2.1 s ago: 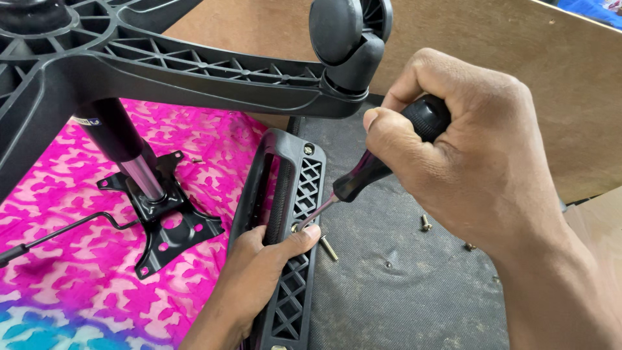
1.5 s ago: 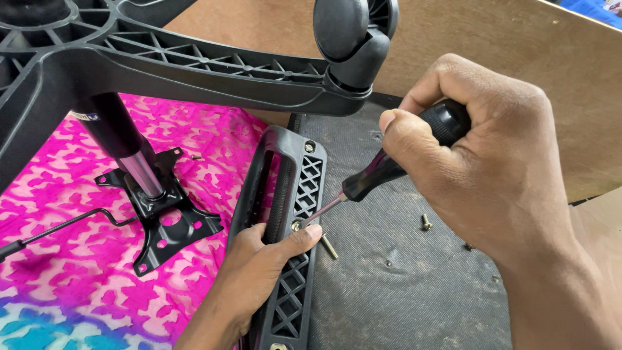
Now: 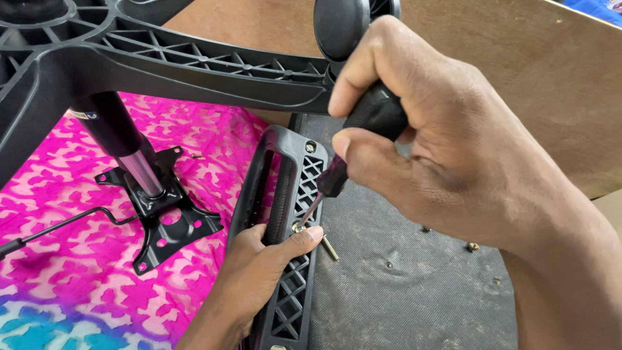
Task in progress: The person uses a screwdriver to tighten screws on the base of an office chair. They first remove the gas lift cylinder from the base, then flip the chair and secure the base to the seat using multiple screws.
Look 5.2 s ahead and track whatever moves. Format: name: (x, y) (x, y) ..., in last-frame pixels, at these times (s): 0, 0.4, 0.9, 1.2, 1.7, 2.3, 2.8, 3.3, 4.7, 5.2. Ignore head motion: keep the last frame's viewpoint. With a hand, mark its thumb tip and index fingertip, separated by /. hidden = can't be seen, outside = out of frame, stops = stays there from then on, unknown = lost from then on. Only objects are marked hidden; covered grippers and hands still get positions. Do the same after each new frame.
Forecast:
black-handled screwdriver: (348, 156) (368, 152) (372, 159) (367, 157) (361, 156) (352, 149) (343, 146) (339, 146) (353, 167) (350, 162)
black wheeled chair base with gas lift: (107, 60) (107, 60) (107, 60) (107, 60) (107, 60) (107, 60) (99, 65) (91, 64) (93, 73) (93, 73)
right hand: (350, 136)/(360, 116) (364, 97)/(394, 106) (375, 102)/(399, 115) (365, 102)/(392, 110) (349, 94)/(379, 109) (339, 111)/(362, 104) (337, 86)/(347, 83) (342, 83)/(347, 18) (349, 125)/(370, 132) (324, 99)/(365, 120)

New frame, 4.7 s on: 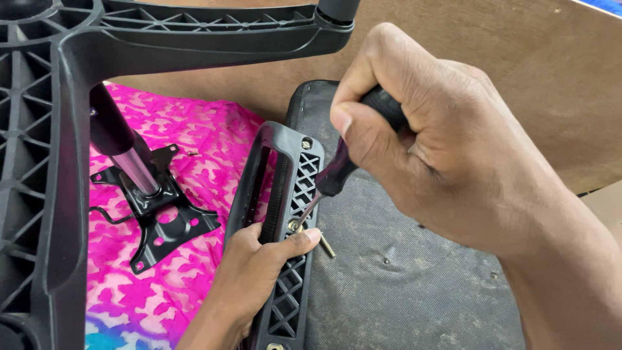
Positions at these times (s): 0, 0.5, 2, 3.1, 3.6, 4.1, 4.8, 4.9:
black-handled screwdriver: (348, 156) (345, 152) (339, 149) (353, 151) (333, 160) (363, 152) (378, 160) (378, 160)
right hand: (342, 113)/(364, 120) (317, 88)/(359, 108) (310, 93)/(348, 106) (357, 98)/(368, 122) (328, 131)/(339, 99) (356, 104)/(386, 111) (376, 102)/(411, 119) (375, 103)/(414, 118)

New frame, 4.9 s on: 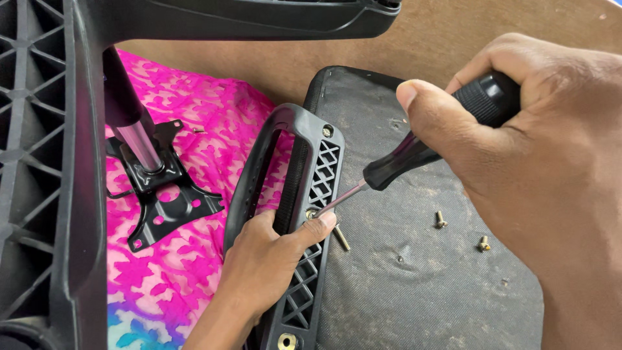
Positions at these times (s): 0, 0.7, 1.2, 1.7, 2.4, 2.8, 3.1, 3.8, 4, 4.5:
black-handled screwdriver: (409, 155) (415, 158) (414, 158) (394, 147) (397, 149) (400, 153) stops
left hand: (331, 215)/(304, 243) (334, 213)/(302, 245) (334, 213)/(300, 251) (333, 216)/(298, 243) (328, 217)/(305, 241) (328, 218)/(305, 240) (322, 220)/(301, 236) (325, 218)/(307, 228) (327, 216)/(298, 233) (319, 220)/(307, 225)
right hand: (415, 91)/(455, 113) (422, 91)/(458, 125) (418, 96)/(454, 128) (402, 86)/(446, 117) (400, 93)/(447, 131) (403, 99)/(456, 137) (404, 102)/(454, 140) (402, 107)/(453, 141) (405, 107)/(452, 142) (400, 105)/(439, 138)

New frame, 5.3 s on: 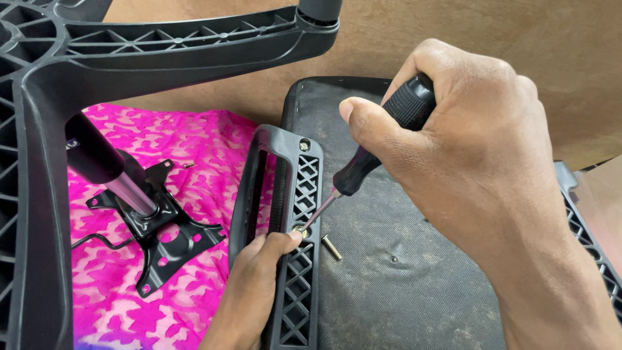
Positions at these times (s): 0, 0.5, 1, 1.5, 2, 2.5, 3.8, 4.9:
black-handled screwdriver: (365, 159) (365, 159) (358, 159) (353, 153) (340, 154) (355, 154) (355, 163) (357, 152)
left hand: (294, 228)/(306, 251) (299, 232)/(301, 260) (301, 231)/(302, 258) (298, 232)/(298, 258) (297, 232)/(296, 255) (299, 232)/(295, 255) (321, 238)/(306, 264) (313, 228)/(297, 254)
right hand: (358, 110)/(398, 134) (357, 111)/(402, 134) (342, 113)/(393, 127) (325, 117)/(371, 117) (295, 142)/(344, 131) (316, 139)/(356, 128) (340, 125)/(375, 131) (318, 164)/(369, 88)

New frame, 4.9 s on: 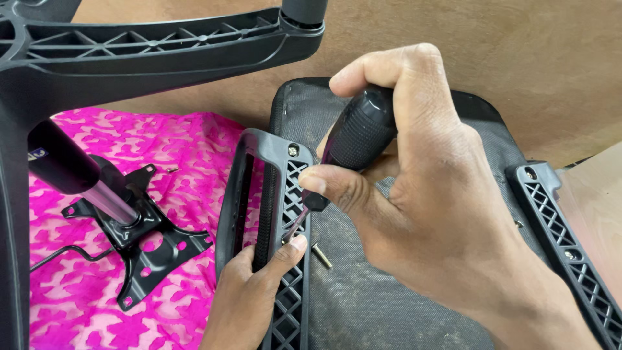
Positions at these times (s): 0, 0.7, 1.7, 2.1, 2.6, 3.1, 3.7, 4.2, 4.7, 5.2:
black-handled screwdriver: (342, 157) (339, 158) (354, 157) (345, 159) (339, 159) (346, 157) (333, 153) (333, 154) (324, 153) (319, 162)
left hand: (301, 233)/(285, 260) (302, 235)/(288, 267) (295, 241)/(290, 254) (302, 242)/(292, 259) (299, 245)/(287, 257) (305, 245)/(295, 257) (307, 238)/(294, 270) (307, 241)/(292, 275) (309, 240)/(297, 266) (308, 238)/(299, 257)
right hand: (301, 170)/(356, 91) (299, 179)/(352, 59) (318, 169)/(378, 64) (314, 172)/(348, 62) (317, 155)/(351, 55) (320, 153)/(363, 61) (294, 139)/(339, 55) (296, 128)/(329, 64) (286, 127)/(316, 58) (314, 141)/(332, 84)

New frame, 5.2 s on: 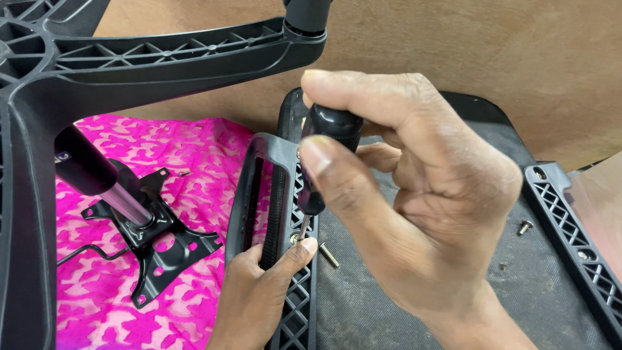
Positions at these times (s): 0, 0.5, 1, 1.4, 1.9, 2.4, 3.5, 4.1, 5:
black-handled screwdriver: (319, 163) (320, 161) (326, 164) (325, 161) (335, 159) (334, 157) (325, 159) (322, 163) (354, 163)
left hand: (313, 238)/(304, 257) (310, 241)/(304, 263) (312, 236)/(302, 263) (311, 234)/(299, 262) (307, 237)/(300, 262) (307, 238)/(299, 264) (307, 239)/(297, 271) (308, 241)/(300, 264) (309, 236)/(299, 260)
right hand: (313, 144)/(330, 89) (309, 144)/(331, 75) (298, 148)/(330, 90) (294, 150)/(316, 97) (349, 131)/(353, 76) (343, 129)/(353, 81) (323, 137)/(340, 80) (276, 183)/(317, 79) (336, 164)/(396, 91)

